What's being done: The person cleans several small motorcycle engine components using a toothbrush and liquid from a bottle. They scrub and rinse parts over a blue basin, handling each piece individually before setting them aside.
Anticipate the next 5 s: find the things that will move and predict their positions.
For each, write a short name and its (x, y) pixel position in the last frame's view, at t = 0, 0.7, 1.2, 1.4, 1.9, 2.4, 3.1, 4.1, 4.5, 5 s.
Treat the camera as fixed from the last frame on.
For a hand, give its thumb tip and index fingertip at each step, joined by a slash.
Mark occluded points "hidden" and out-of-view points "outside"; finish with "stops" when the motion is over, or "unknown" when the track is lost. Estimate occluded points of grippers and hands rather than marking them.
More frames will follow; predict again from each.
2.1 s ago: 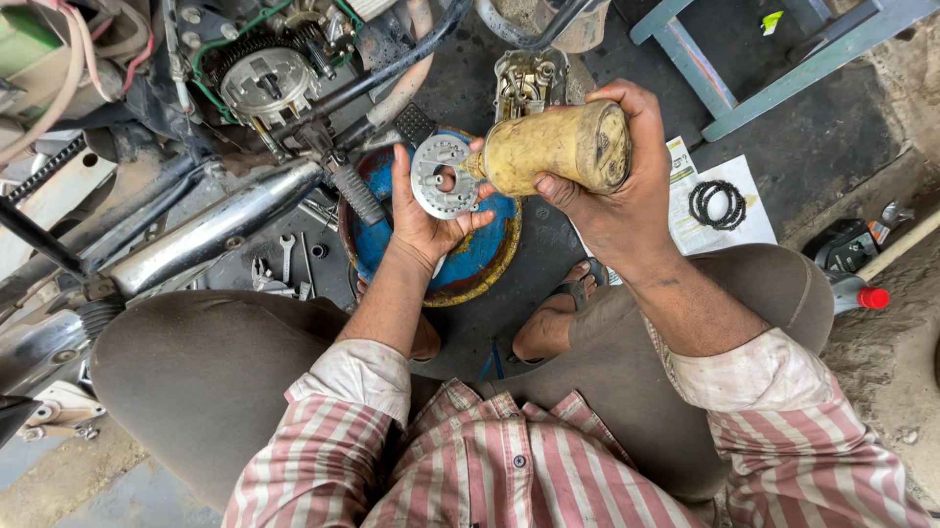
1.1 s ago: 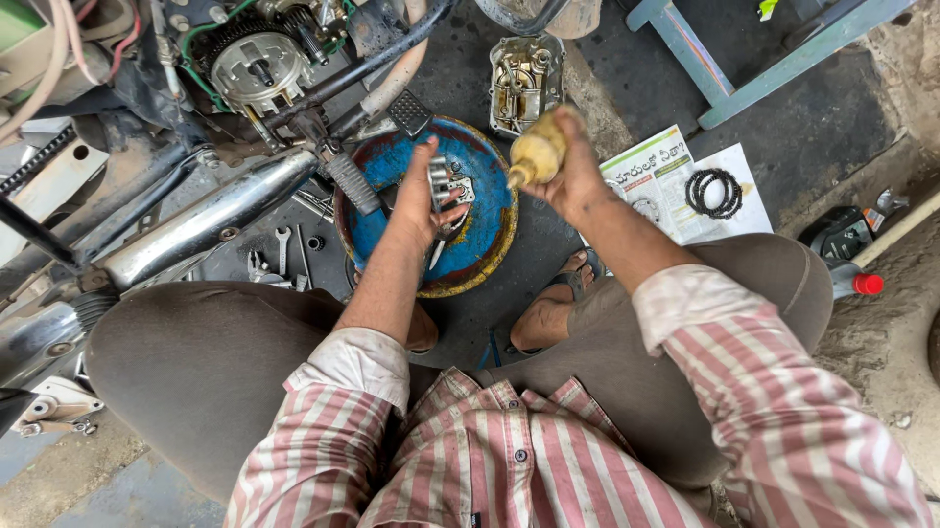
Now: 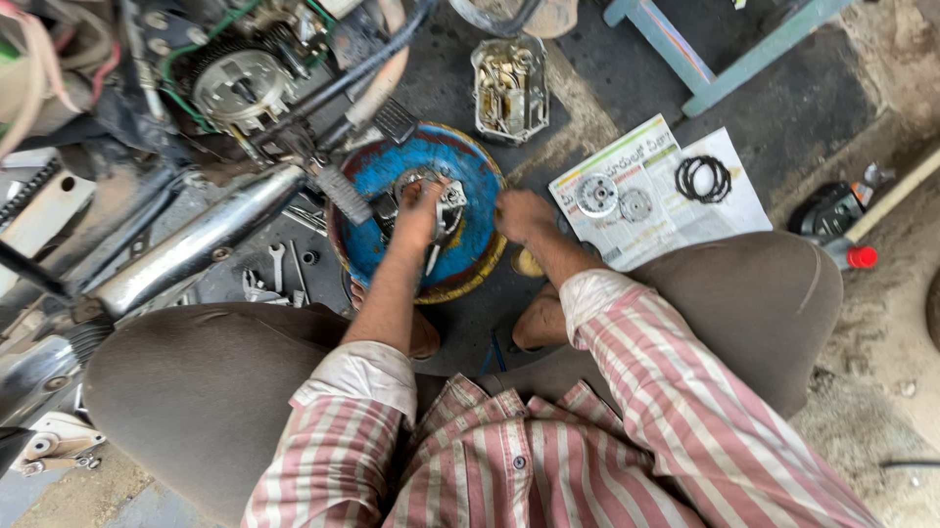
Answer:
round silver clutch hub: (420, 185) (488, 181) (592, 190) (593, 192) (595, 200) stops
small square metal plate with center hole: (452, 195) (452, 195) (452, 195) (452, 195) (452, 195) (452, 195) (441, 187) (415, 214) (388, 211) (397, 226)
pink and white toothbrush: (432, 258) (432, 258) (432, 258) (432, 258) (432, 258) (432, 258) hidden hidden hidden (461, 245)
worn paintbrush with dark bristles: hidden (420, 254) (417, 236) (423, 236) (432, 231) (442, 251) (414, 218) (408, 264) (408, 264) hidden
left hand: (440, 177)/(411, 184) (422, 180)/(424, 191) (433, 204)/(427, 204) (434, 205)/(426, 203) (433, 224)/(426, 218) (441, 229)/(436, 227) (413, 222)/(412, 218) (411, 211)/(414, 211) (359, 208)/(377, 208) (381, 198)/(406, 197)
right hand: (496, 224)/(494, 208) (482, 218)/(502, 154) (574, 212)/(621, 177) (576, 213)/(618, 187) (548, 188)/(569, 160) (477, 233)/(479, 208) (449, 189)/(445, 165) (422, 199)/(421, 202) (447, 227)/(450, 233) (450, 201)/(453, 202)

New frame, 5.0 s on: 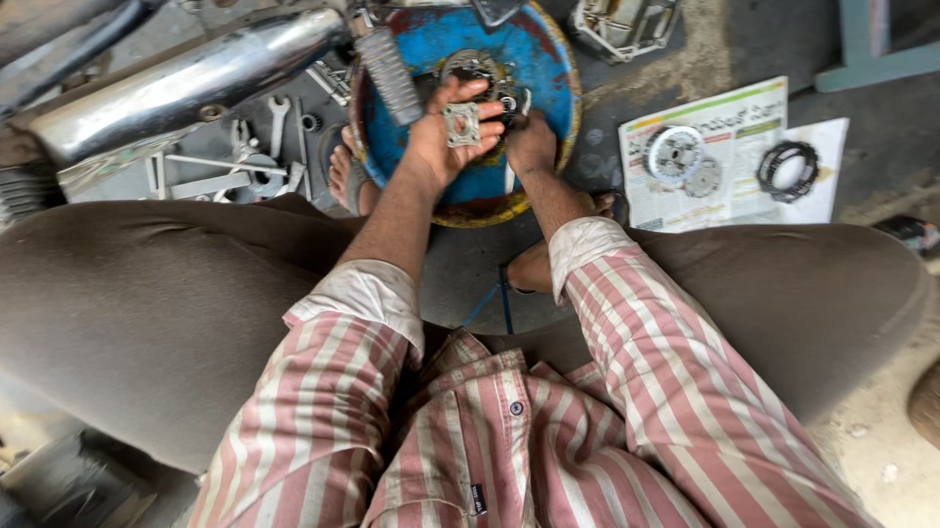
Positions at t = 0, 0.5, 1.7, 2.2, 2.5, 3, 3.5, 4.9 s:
small square metal plate with center hole: (461, 125) (476, 100) (499, 91) (497, 92) (492, 93) (489, 89) (475, 52) (462, 37)
pink and white toothbrush: (511, 164) (570, 151) (509, 123) (507, 130) (507, 134) (528, 117) (519, 97) (499, 125)
left hand: (454, 83)/(484, 91) (446, 53)/(493, 54) (461, 36)/(510, 47) (450, 41)/(519, 39) (444, 36)/(519, 31) (444, 33)/(517, 29) outside outside
right hand: (519, 108)/(520, 110) (561, 137)/(560, 104) (529, 187)/(522, 129) (530, 192)/(527, 131) (528, 191)/(529, 127) (546, 171)/(552, 118) (533, 184)/(537, 133) (524, 185)/(536, 171)

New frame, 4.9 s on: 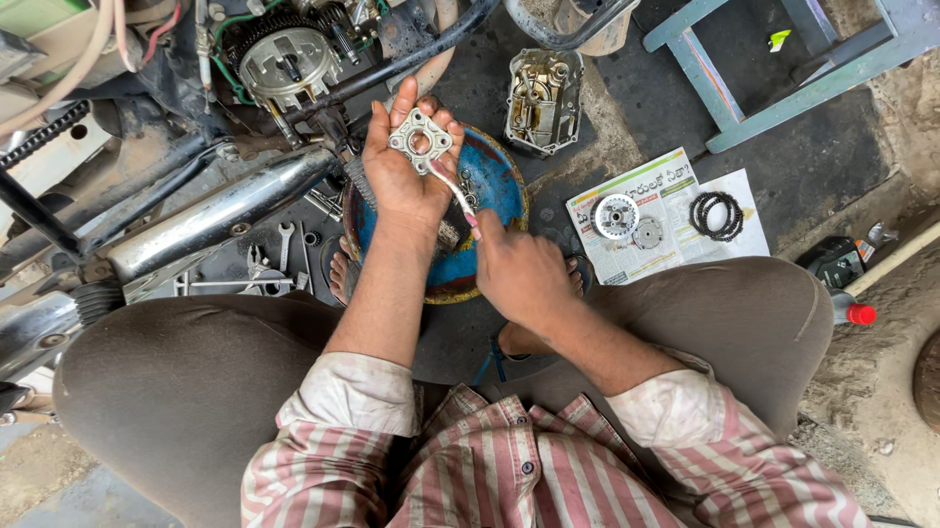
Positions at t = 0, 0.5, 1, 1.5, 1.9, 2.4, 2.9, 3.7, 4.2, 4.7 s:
small square metal plate with center hole: (420, 141) (426, 143) (442, 143) (444, 141) (456, 125) (449, 127) (465, 133) (433, 125) (447, 144) (456, 147)
pink and white toothbrush: (457, 194) (458, 188) (468, 174) (462, 182) (493, 153) (495, 153) (524, 142) (506, 165) (486, 172) (518, 141)
left hand: (376, 100)/(421, 89) (377, 104)/(421, 86) (396, 93)/(463, 77) (399, 90)/(480, 94) (425, 83)/(478, 94) (430, 84)/(439, 89) (421, 88)/(463, 81) (367, 73)/(419, 109) (375, 82)/(424, 122) (385, 100)/(452, 110)
right hand: (485, 234)/(492, 221) (485, 232)/(493, 216) (483, 212)/(490, 198) (475, 230)/(477, 224) (521, 178)/(522, 159) (501, 190)/(504, 183) (506, 178)/(507, 175) (518, 194)/(516, 180) (524, 191)/(506, 171) (535, 179)/(534, 165)

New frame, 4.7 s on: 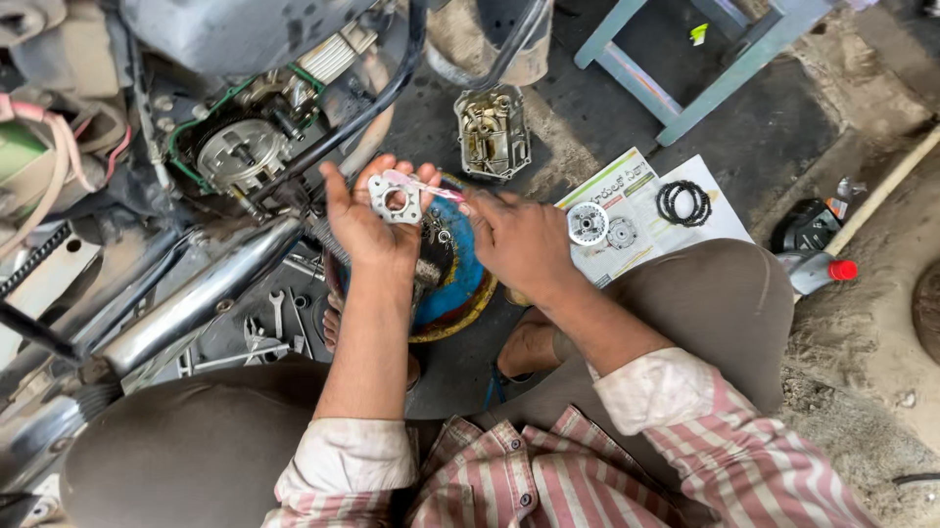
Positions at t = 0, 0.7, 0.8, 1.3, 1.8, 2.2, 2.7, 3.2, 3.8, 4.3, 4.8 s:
yellow squeeze bottle: (519, 293) (519, 293) (515, 292) (501, 286) (516, 274) (514, 132) (469, 186) (468, 197) (472, 191) (479, 190) (484, 188)
small square metal plate with center hole: (395, 198) (368, 190) (359, 192) (436, 232) (429, 233) (430, 234) (423, 230) (418, 229) (416, 230) (417, 230) (430, 229)
pink and white toothbrush: (433, 189) (409, 239) (423, 219) (449, 272) stops
left hand: (321, 167)/(384, 166) (299, 178)/(345, 187) (296, 173)/(340, 182) (422, 206)/(444, 196) (415, 209)/(443, 200) (411, 211)/(445, 203) (403, 206)/(434, 201) (398, 206)/(431, 196) (398, 208)/(426, 195) (402, 208)/(424, 196) (412, 201)/(433, 210)
right hand: (468, 216)/(467, 203) (427, 265)/(428, 268) (444, 257)/(441, 257) (476, 268)/(489, 260) (496, 277)/(510, 279) (503, 185)/(508, 124) (448, 221)/(477, 156) (448, 229)/(474, 170) (449, 226)/(477, 166) (454, 221)/(485, 161) (466, 218)/(487, 163)

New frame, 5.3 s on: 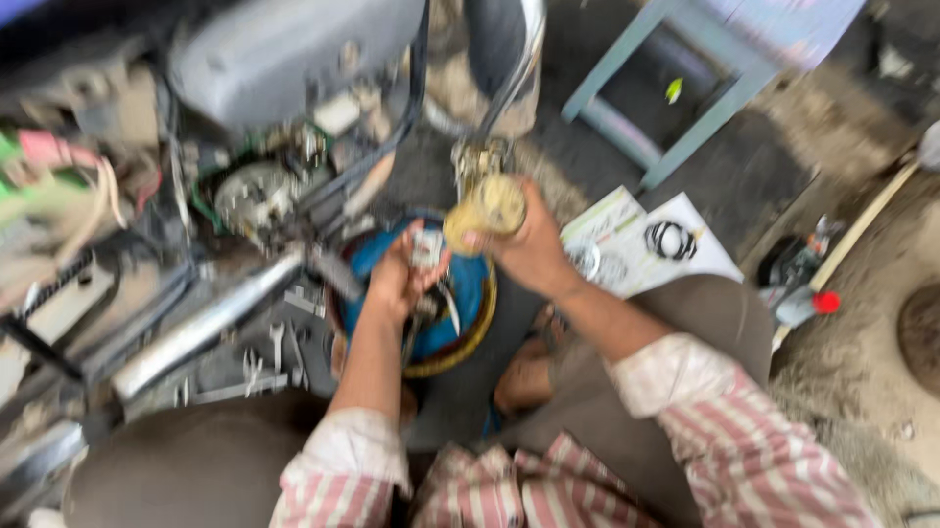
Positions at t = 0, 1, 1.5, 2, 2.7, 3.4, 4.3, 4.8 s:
yellow squeeze bottle: (485, 214) (474, 223) (487, 211) (503, 210) (580, 203) (590, 205) (532, 217) (523, 213)
black cylindrical engine part: (367, 283) (367, 283) (367, 283) (367, 283) (367, 283) (367, 283) (362, 280) (382, 265)
left hand: (404, 234)/(420, 223) (402, 222)/(417, 213) (403, 225)/(419, 218) (437, 262)/(432, 249) (490, 277)/(472, 270) (409, 279)/(407, 270) (385, 282)/(345, 270) (398, 271)/(370, 250)
right hand: (466, 234)/(491, 184) (455, 250)/(483, 196) (463, 237)/(496, 187) (478, 233)/(513, 180) (597, 197)/(585, 193) (615, 196)/(596, 194) (545, 206)/(540, 207) (538, 206)/(534, 199)

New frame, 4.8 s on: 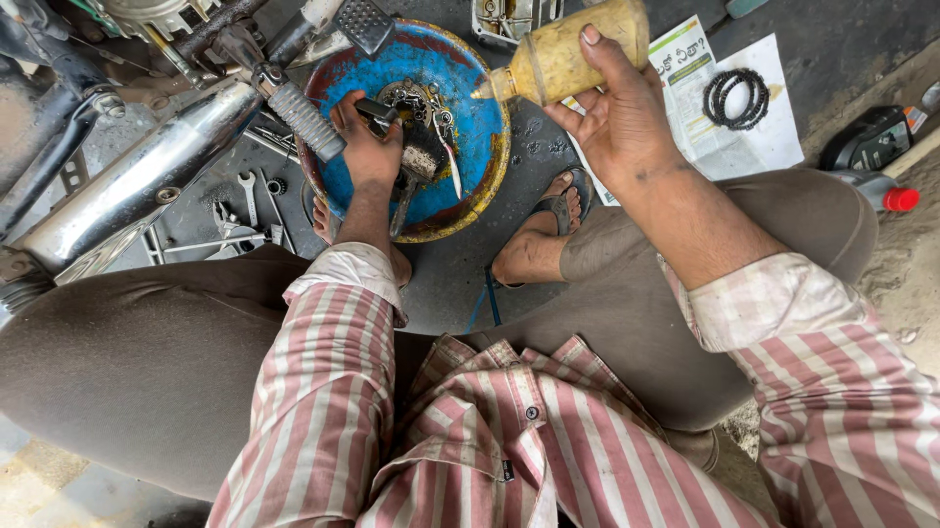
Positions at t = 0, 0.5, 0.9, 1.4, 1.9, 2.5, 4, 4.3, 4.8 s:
yellow squeeze bottle: (570, 53) (557, 58) (535, 77) (528, 104) (512, 127) (489, 158) hidden hidden hidden
black cylindrical engine part: (374, 114) (422, 101) (419, 97) (400, 99) (393, 94) (376, 100) (377, 119) (386, 107) (379, 129)
worn paintbrush with dark bristles: (417, 164) (417, 164) (417, 164) (417, 164) (417, 164) (406, 173) (418, 100) (425, 85) (431, 121)
left hand: (397, 122)/(358, 91) (394, 89)/(415, 63) (444, 114)/(389, 54) (396, 82)/(366, 67) (421, 134)/(369, 49) (412, 133)/(378, 68) (364, 95)/(386, 89) (365, 94)/(393, 101) (337, 87)/(387, 97)
right hand: (595, 42)/(590, 26) (523, 94)/(587, 16) (505, 109)/(560, 42) (545, 60)/(533, 86) (507, 128)/(508, 117) (407, 178)/(411, 167) (409, 111)/(409, 86) (413, 97)/(409, 74) (411, 119)/(407, 92)

